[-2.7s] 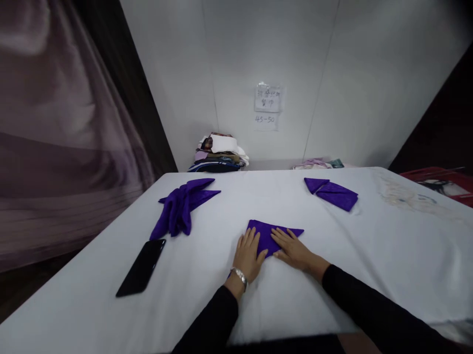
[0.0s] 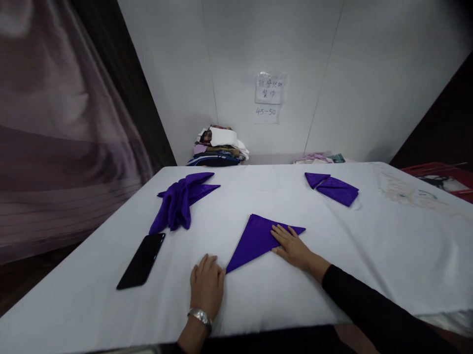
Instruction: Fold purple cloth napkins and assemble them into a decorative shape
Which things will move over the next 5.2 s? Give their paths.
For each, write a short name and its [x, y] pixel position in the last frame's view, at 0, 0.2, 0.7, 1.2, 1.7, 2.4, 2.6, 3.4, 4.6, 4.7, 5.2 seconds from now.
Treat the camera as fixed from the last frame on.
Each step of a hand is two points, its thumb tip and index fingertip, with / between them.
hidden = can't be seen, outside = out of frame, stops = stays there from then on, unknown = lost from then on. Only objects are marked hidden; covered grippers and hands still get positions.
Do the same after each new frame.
purple triangular cloth napkin: [260, 238] [260, 237] [270, 234] stops
left hand: [221, 269]/[223, 274] [243, 250]/[246, 248] [267, 231]/[261, 219] stops

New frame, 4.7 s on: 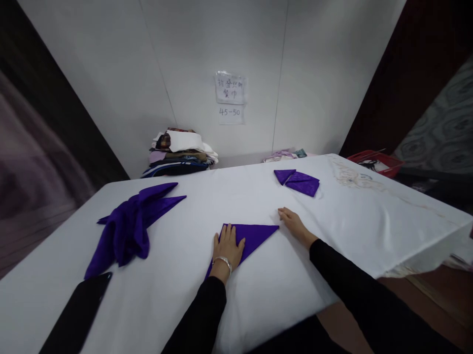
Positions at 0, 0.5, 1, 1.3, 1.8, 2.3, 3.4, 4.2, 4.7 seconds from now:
purple triangular cloth napkin: [248, 238] [248, 238] [246, 239] [248, 239] [233, 253] [232, 255] [243, 240] [242, 237] [243, 241]
left hand: [243, 239]/[234, 227] [243, 239]/[234, 227] [243, 239]/[234, 227] [243, 243]/[239, 227] [215, 250]/[211, 239] [198, 294]/[198, 293] [243, 250]/[232, 233] [242, 252]/[229, 236] [242, 254]/[231, 235]
right hand: [279, 213]/[278, 221] [276, 214]/[274, 222] [257, 221]/[255, 222] [226, 253]/[222, 232] [228, 253]/[225, 234] [230, 255]/[226, 235] [230, 250]/[226, 233] [268, 210]/[269, 202] [223, 244]/[220, 228]

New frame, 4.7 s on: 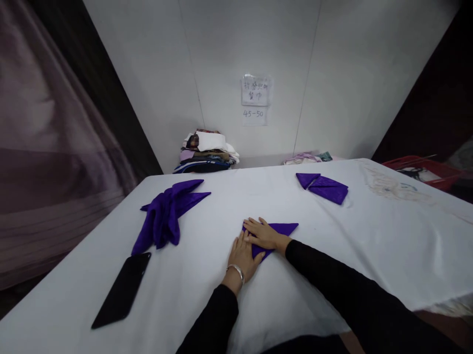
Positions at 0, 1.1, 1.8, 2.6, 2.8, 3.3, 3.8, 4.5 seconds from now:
purple triangular cloth napkin: [264, 241] [262, 245] [269, 258] [268, 251] [267, 250] stops
left hand: [262, 253]/[251, 233] [247, 291]/[257, 277] [264, 250]/[267, 245] [260, 252]/[254, 237] [252, 255]/[245, 241] [242, 260]/[240, 246] [237, 260]/[236, 248] [238, 261]/[236, 249]
right hand: [245, 241]/[242, 225] [259, 284]/[249, 271] [274, 271]/[267, 266] [271, 231]/[271, 230] [271, 229]/[269, 223] [272, 229]/[269, 217] [273, 227]/[268, 215] [273, 226]/[268, 214]

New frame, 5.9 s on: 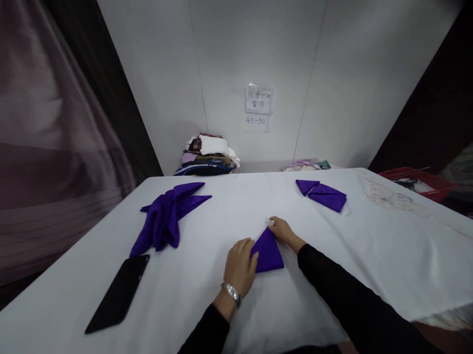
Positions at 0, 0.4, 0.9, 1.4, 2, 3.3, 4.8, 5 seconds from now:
left hand: [254, 255]/[254, 243] [273, 272]/[260, 247] [272, 271]/[263, 246] [268, 270]/[258, 247] [267, 269]/[260, 248] [259, 279]/[249, 253] [272, 287]/[255, 258] [273, 288]/[256, 258]
right hand: [272, 227]/[269, 219] [270, 228]/[270, 221] [251, 244]/[247, 232] [253, 236]/[255, 222] [243, 248]/[242, 230] [245, 249]/[243, 233] [253, 238]/[250, 227] [255, 232]/[253, 222]

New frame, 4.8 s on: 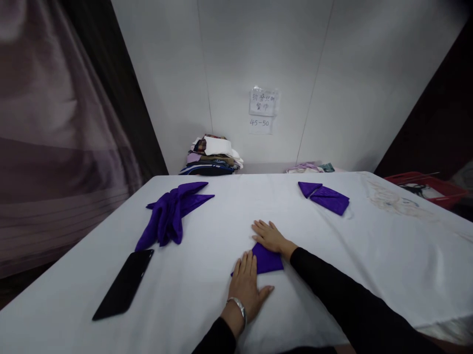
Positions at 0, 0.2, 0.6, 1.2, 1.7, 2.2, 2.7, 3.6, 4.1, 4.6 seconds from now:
purple triangular cloth napkin: [265, 259] [265, 257] [265, 252] [266, 253] [247, 239] [250, 239] [252, 240] [244, 242] stops
left hand: [271, 286]/[255, 256] [271, 286]/[256, 256] [271, 284]/[255, 256] [253, 272]/[256, 255] [232, 244]/[229, 240] [255, 252]/[249, 234] [252, 255]/[252, 234] [236, 265]/[228, 246] [224, 263]/[225, 260] [216, 268]/[221, 266]
right hand: [253, 237]/[251, 226] [255, 231]/[253, 221] [266, 216]/[267, 208] [276, 238]/[263, 230] [268, 235]/[269, 238] [270, 236]/[272, 237] [232, 244]/[234, 228] [255, 248]/[255, 229] unknown

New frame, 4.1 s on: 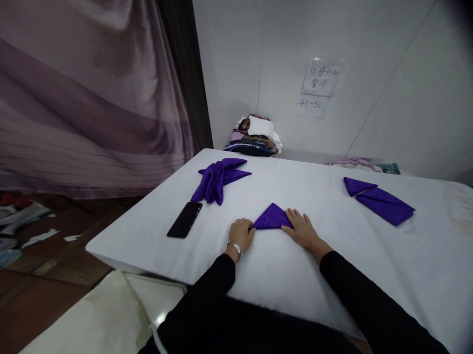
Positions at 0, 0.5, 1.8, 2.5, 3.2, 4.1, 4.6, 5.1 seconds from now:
left hand: [253, 229]/[253, 227] [246, 230]/[250, 230] [278, 225]/[278, 210] [283, 225]/[275, 207] [278, 226]/[278, 208] [264, 231]/[256, 213] [255, 230]/[255, 226] [249, 227]/[251, 225]

